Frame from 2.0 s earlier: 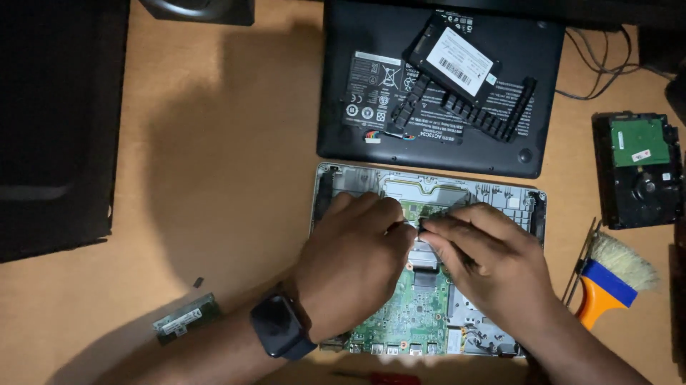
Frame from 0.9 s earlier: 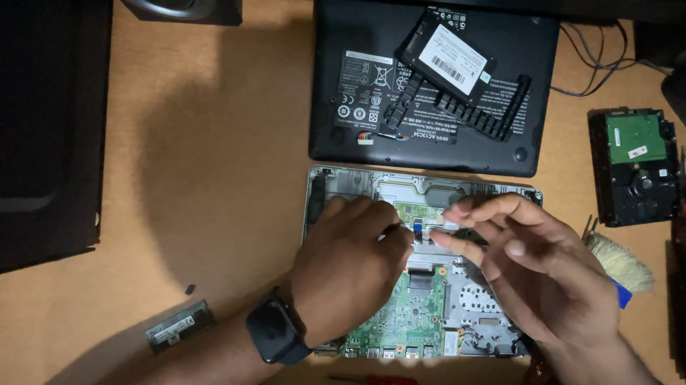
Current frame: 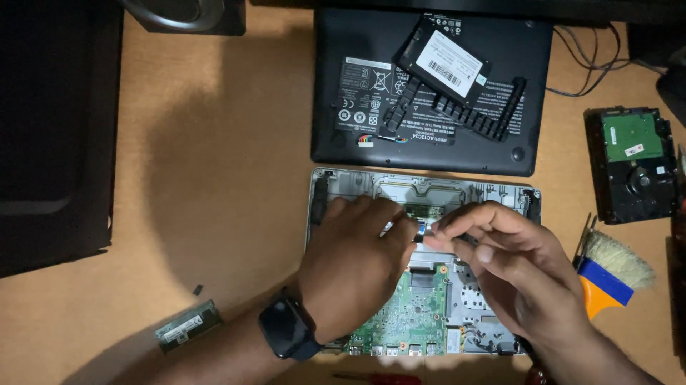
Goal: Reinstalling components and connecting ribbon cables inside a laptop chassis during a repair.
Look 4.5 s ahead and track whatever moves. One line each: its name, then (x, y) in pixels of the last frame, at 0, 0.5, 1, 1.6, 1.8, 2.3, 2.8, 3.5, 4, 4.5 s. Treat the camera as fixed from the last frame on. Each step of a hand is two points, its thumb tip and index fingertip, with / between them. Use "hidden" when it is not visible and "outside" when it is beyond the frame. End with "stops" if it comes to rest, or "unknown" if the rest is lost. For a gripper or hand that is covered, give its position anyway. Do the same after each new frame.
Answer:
small ribbon cable with blue tab: (421, 230) (423, 225) (423, 221) (423, 219) (423, 218) (425, 218) (426, 222) (418, 228) (410, 228) (407, 223)
left hand: (407, 243)/(405, 239) (403, 254)/(419, 237) (410, 252)/(420, 235) (413, 248)/(421, 236) (409, 246)/(419, 234) (412, 254)/(425, 233) (423, 240)/(417, 242) (416, 235)/(421, 218) (398, 256)/(401, 242) (392, 247)/(392, 246)
right hand: (481, 250)/(447, 231) (470, 259)/(463, 273) (450, 265)/(457, 281) (452, 259)/(455, 274) (460, 254)/(460, 271) (473, 241)/(470, 266) (450, 242)/(445, 232) (425, 246)/(427, 229) (420, 241)/(416, 230) (412, 241)/(413, 224)

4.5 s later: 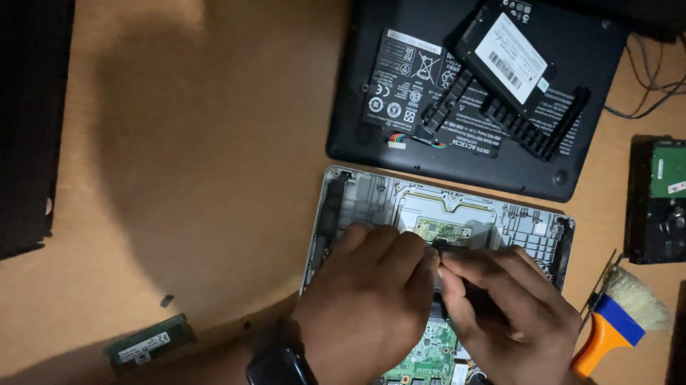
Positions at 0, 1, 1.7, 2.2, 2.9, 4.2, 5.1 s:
left hand: (419, 279)/(418, 276) (428, 280)/(411, 286) (419, 275)/(416, 276) (420, 275)/(413, 281) (421, 277)/(425, 261) (422, 275)/(425, 266) (428, 280)/(431, 262)
right hand: (443, 274)/(447, 254) (443, 280)/(447, 260) (443, 273)/(445, 252) (443, 273)/(444, 251) (445, 276)/(456, 241) (448, 280)/(455, 250) (455, 286)/(458, 254)

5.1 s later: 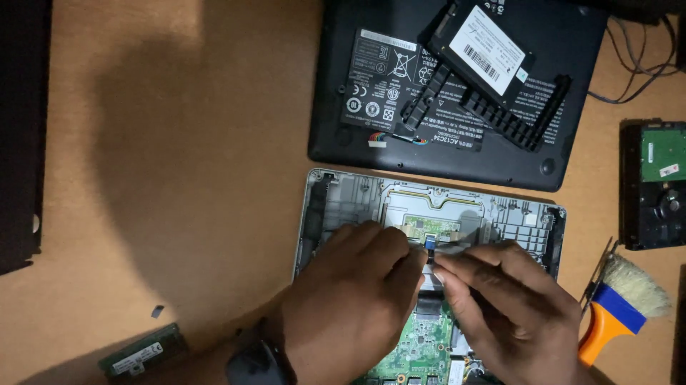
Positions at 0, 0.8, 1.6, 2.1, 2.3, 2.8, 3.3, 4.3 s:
left hand: (414, 277)/(418, 259) (414, 270)/(413, 267) (423, 276)/(415, 268) stops

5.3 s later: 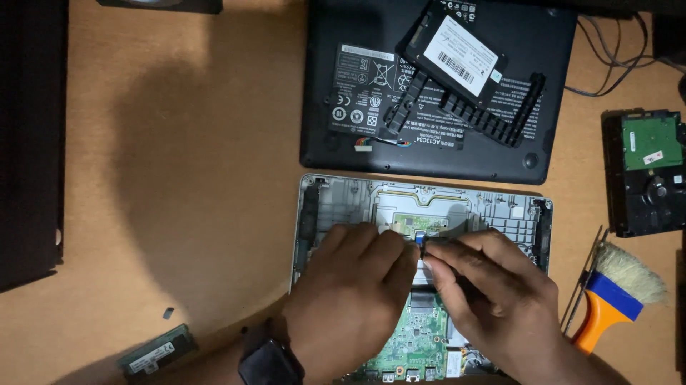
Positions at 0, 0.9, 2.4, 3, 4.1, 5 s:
small ribbon cable with blue tab: (420, 241) (422, 239) (418, 242) (424, 244) (424, 254) (423, 245)
left hand: (402, 269)/(411, 248) (414, 282)/(423, 249) (410, 280)/(419, 253) (414, 277)/(416, 249) (409, 274)/(410, 269) (417, 277)/(416, 252)
right hand: (431, 265)/(429, 241) (441, 263)/(437, 239) (440, 267)/(427, 237) (447, 260)/(438, 238) (443, 272)/(436, 249) (448, 286)/(432, 249)

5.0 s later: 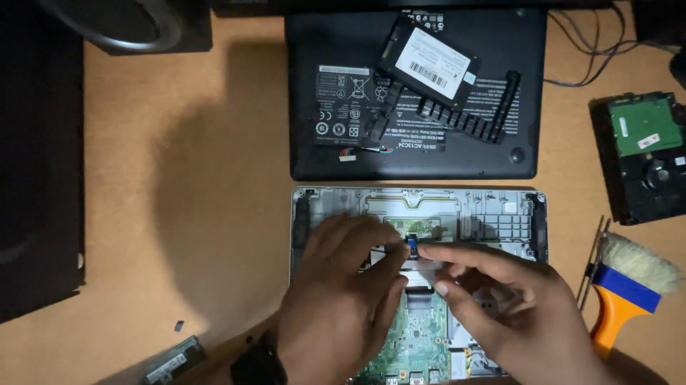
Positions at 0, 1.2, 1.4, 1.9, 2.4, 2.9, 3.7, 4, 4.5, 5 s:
left hand: (403, 278)/(402, 254) (395, 275)/(408, 254) (397, 269)/(400, 244) stops
right hand: (444, 287)/(426, 251) (418, 265)/(424, 244) (423, 270)/(424, 243) (432, 281)/(422, 252) (441, 281)/(424, 253) (440, 279)/(425, 254) (442, 281)/(425, 253) (442, 281)/(426, 254) (442, 280)/(426, 252) (438, 277)/(424, 250)

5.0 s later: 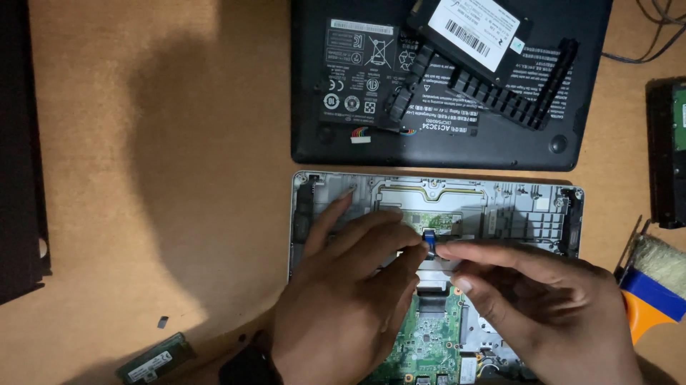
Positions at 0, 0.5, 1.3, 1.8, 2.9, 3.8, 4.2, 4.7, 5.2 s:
small ribbon cable with blue tab: (430, 242) (429, 242) (430, 243) (430, 240) (433, 244) (435, 250) (436, 253) (469, 355) (469, 355)
thin black speaker wire: hidden hidden hidden hidden (453, 257) (472, 270) (483, 278) (471, 262) (472, 285)
left hand: (418, 274)/(421, 252) (418, 281)/(421, 253) (418, 282)/(422, 254) (415, 280)/(421, 252) (446, 309)/(436, 262) (449, 310)/(431, 259) (455, 329)/(438, 258) unknown
right hand: (459, 282)/(444, 249) (460, 285)/(443, 248) (463, 285)/(446, 249) (463, 282)/(443, 246) (485, 283)/(461, 245) (467, 268)/(438, 235) (581, 279)/(549, 238) (532, 274)/(508, 249) (494, 272)/(481, 256)

